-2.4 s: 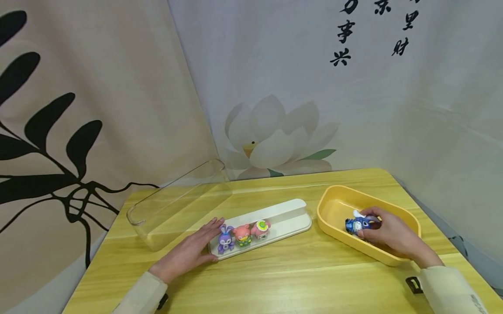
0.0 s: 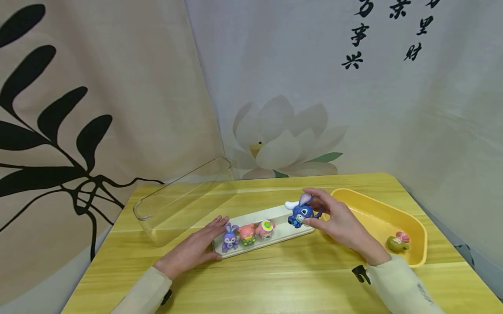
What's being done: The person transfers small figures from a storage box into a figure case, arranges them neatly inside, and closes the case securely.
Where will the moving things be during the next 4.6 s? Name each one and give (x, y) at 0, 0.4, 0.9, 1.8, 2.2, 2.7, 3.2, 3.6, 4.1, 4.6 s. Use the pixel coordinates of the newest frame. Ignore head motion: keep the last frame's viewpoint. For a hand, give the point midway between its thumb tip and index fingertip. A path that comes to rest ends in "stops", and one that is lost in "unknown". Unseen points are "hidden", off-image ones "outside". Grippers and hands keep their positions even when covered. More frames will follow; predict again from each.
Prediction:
blue Stitch figure: (302, 213) (297, 216) (294, 219) (293, 224) stops
right hand: (298, 206) (291, 209) (289, 212) (285, 219) (284, 220) (289, 218) (286, 223) (285, 222) (285, 222) (299, 212)

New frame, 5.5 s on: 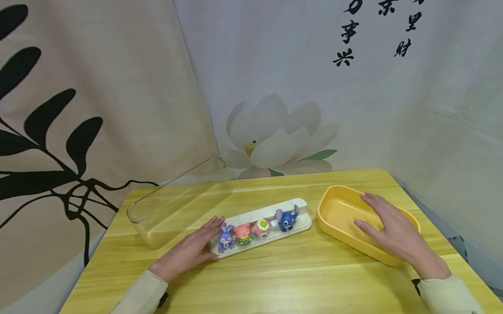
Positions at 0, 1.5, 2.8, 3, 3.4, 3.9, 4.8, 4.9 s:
olive green and pink figure: hidden (390, 238) (369, 230) (368, 231) (369, 227) (369, 218) (336, 227) (331, 226)
right hand: (352, 208) (383, 243) (356, 228) (357, 231) (358, 228) (357, 218) (327, 223) (322, 223)

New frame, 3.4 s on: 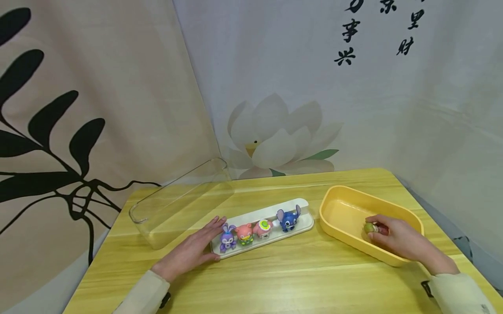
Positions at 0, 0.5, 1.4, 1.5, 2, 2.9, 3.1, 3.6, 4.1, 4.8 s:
olive green and pink figure: (372, 228) (371, 218) (337, 227) (333, 226) (312, 220) (307, 214) (305, 216) stops
right hand: (361, 228) (359, 218) (329, 223) (324, 223) (305, 220) (301, 214) (298, 215) (306, 216) stops

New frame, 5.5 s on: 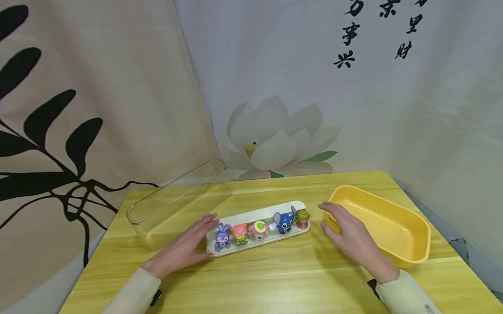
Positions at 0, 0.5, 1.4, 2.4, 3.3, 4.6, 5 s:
clear plastic case cover: (180, 204) (180, 204) (180, 204) (180, 182) (232, 177) (261, 201) (261, 205)
left hand: (211, 238) (191, 230) (131, 212) (138, 203) (171, 191) (209, 206) (213, 211)
right hand: (316, 215) (304, 211) (271, 209) (281, 201) (289, 166) (305, 184) (302, 187)

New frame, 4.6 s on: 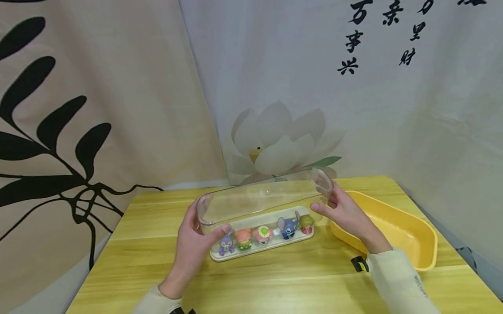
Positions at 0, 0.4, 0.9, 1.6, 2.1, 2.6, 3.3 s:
clear plastic case cover: (265, 205) (264, 209) (263, 211) (263, 211) (262, 213) (262, 216) (262, 218)
right hand: (309, 188) (306, 191) (303, 192) (303, 193) (301, 197) (300, 200) (299, 205)

